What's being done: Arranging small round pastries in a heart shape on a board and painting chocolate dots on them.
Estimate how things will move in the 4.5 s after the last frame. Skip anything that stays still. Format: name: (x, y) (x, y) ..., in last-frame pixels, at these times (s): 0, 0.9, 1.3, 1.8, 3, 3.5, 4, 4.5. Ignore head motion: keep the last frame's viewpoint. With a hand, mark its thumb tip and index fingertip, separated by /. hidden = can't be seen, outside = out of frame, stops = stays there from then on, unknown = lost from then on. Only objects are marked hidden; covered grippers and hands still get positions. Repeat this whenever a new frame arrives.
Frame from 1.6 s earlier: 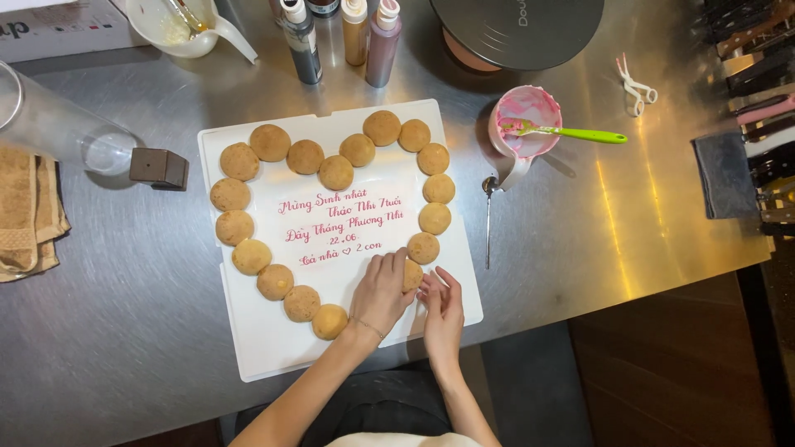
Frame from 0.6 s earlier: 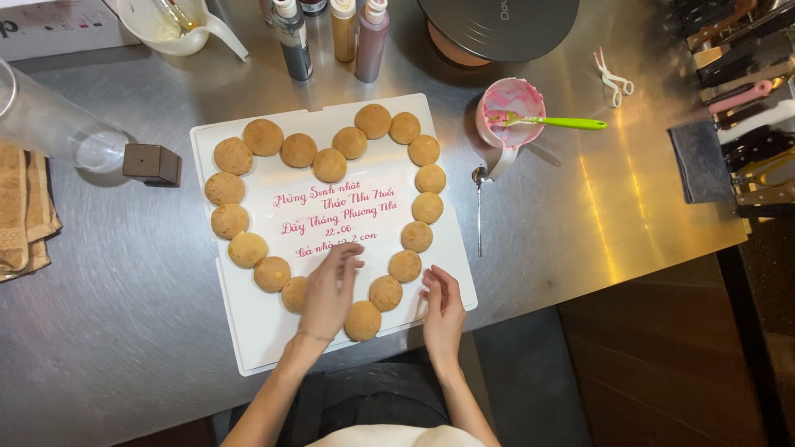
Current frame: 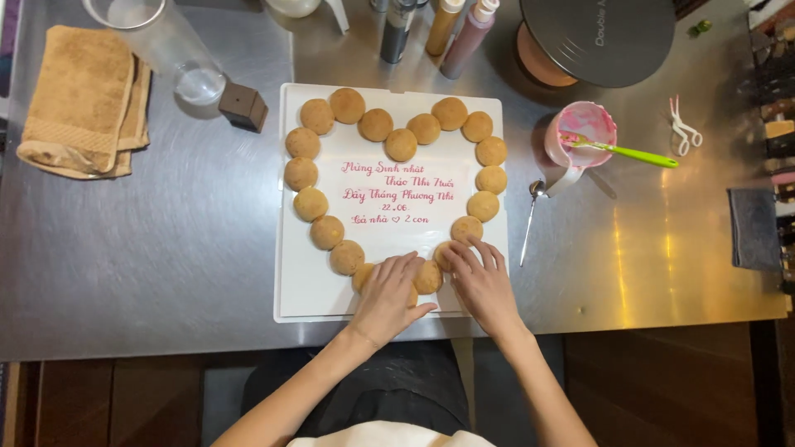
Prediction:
round golden pastry: (363, 278) (363, 278) (363, 278) (363, 278) (348, 248) stops
left hand: (424, 299)/(412, 258) (343, 293)/(346, 279) (332, 281)/(328, 264) (318, 279)/(321, 247) (312, 254)/(307, 241) (309, 257)/(307, 243) (347, 290)/(348, 286) (343, 289)/(343, 284)
right hand: (453, 278)/(449, 249) (364, 291)/(377, 258) (360, 289)/(374, 257) (380, 288)/(382, 270) (336, 264)/(349, 225) (342, 265)/(352, 229) (440, 297)/(446, 283) (431, 305)/(437, 289)

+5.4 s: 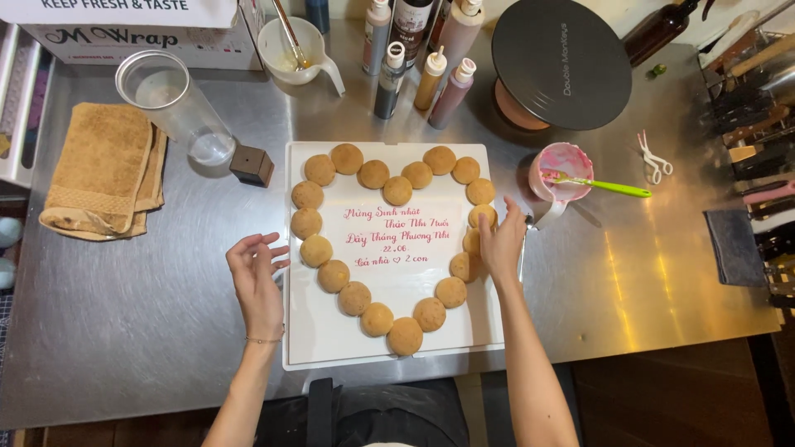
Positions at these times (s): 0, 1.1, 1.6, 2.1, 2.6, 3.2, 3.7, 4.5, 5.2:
left hand: (263, 249)/(263, 240) (258, 277)/(248, 269) (254, 281)/(244, 273) (242, 286)/(232, 280) (277, 257)/(260, 249) (351, 173)/(349, 131) (329, 169)/(311, 150) (331, 178)/(321, 148) (282, 196)/(279, 187)
right hand: (486, 216)/(509, 199) (460, 180)/(474, 153) (456, 171)/(475, 138) (440, 171)/(440, 140) (427, 184)/(419, 140) (369, 180)/(376, 153) (344, 167)/(341, 123) (344, 169)/(341, 134) (451, 231)/(443, 227)

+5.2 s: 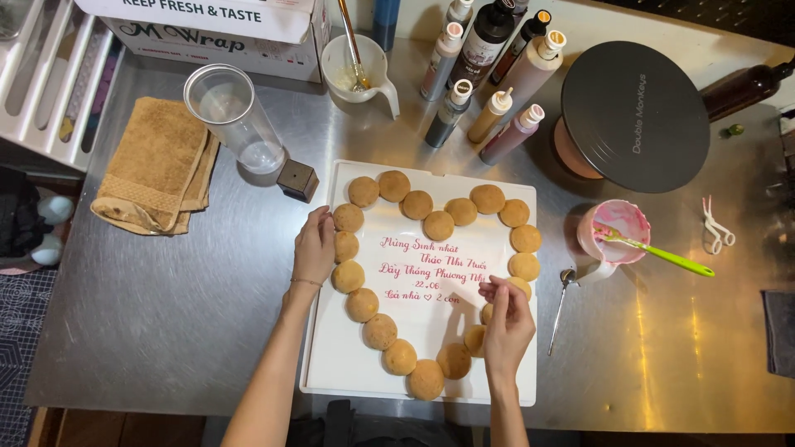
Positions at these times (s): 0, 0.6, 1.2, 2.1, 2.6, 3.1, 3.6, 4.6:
left hand: (328, 219)/(326, 208) (355, 243)/(333, 230) (331, 239)/(330, 238) (167, 199)/(162, 200) (254, 301)/(230, 288) outside/(378, 428) (334, 414)/(324, 391) outside
right hand: (500, 288)/(491, 279) (387, 269)/(383, 256) (376, 249)/(367, 226) (509, 371)/(506, 353) (491, 392)/(491, 372) (479, 398)/(485, 372) (372, 346)/(397, 316) outside

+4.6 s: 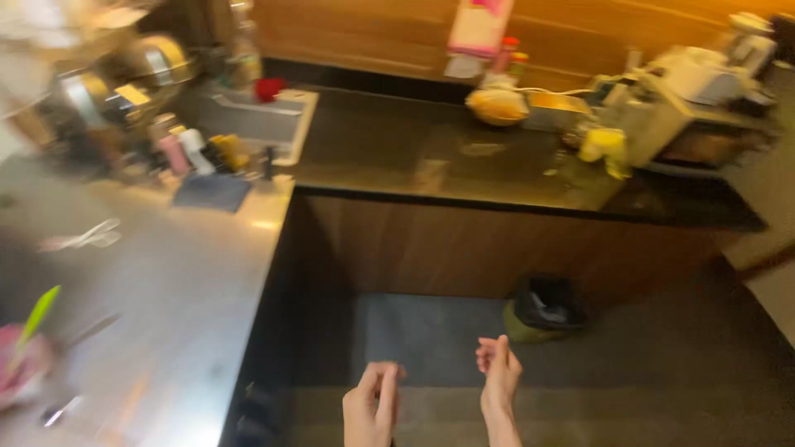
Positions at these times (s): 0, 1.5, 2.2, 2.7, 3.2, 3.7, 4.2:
microwave door: (698, 149) (698, 149) (618, 192) (606, 239) (596, 244) (615, 251) (625, 221)
left hand: (382, 376)/(399, 379) (774, 152)/(766, 155) (686, 203)/(703, 203) (675, 299)/(673, 280) (640, 308)/(633, 295) (645, 311)/(638, 290) (665, 292)/(663, 283)

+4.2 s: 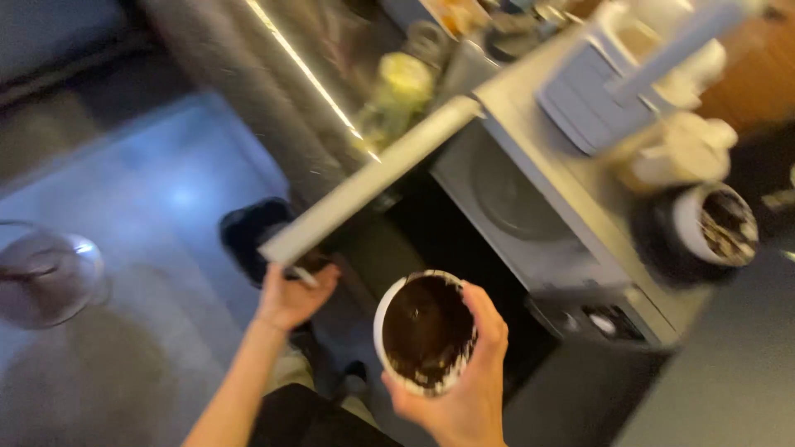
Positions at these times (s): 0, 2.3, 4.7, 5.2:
white bowl of melted chocolate: (426, 333) hidden outside outside

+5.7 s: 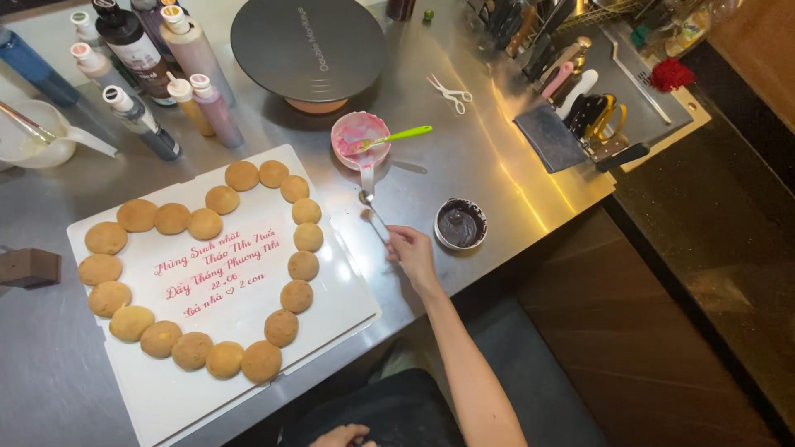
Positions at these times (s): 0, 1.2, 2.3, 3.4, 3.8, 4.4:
round golden pastry: (204, 223) (204, 223) (204, 223) (204, 223) (204, 223) (220, 219)
long thin metal spoon: (378, 223) (508, 207) (481, 219) (379, 246) (395, 245) (425, 245)
right hand: (395, 236)/(392, 229) (508, 244)/(491, 231) (459, 236)/(449, 235) (400, 251)/(397, 248) (426, 252)/(420, 253) (461, 265)/(452, 262)

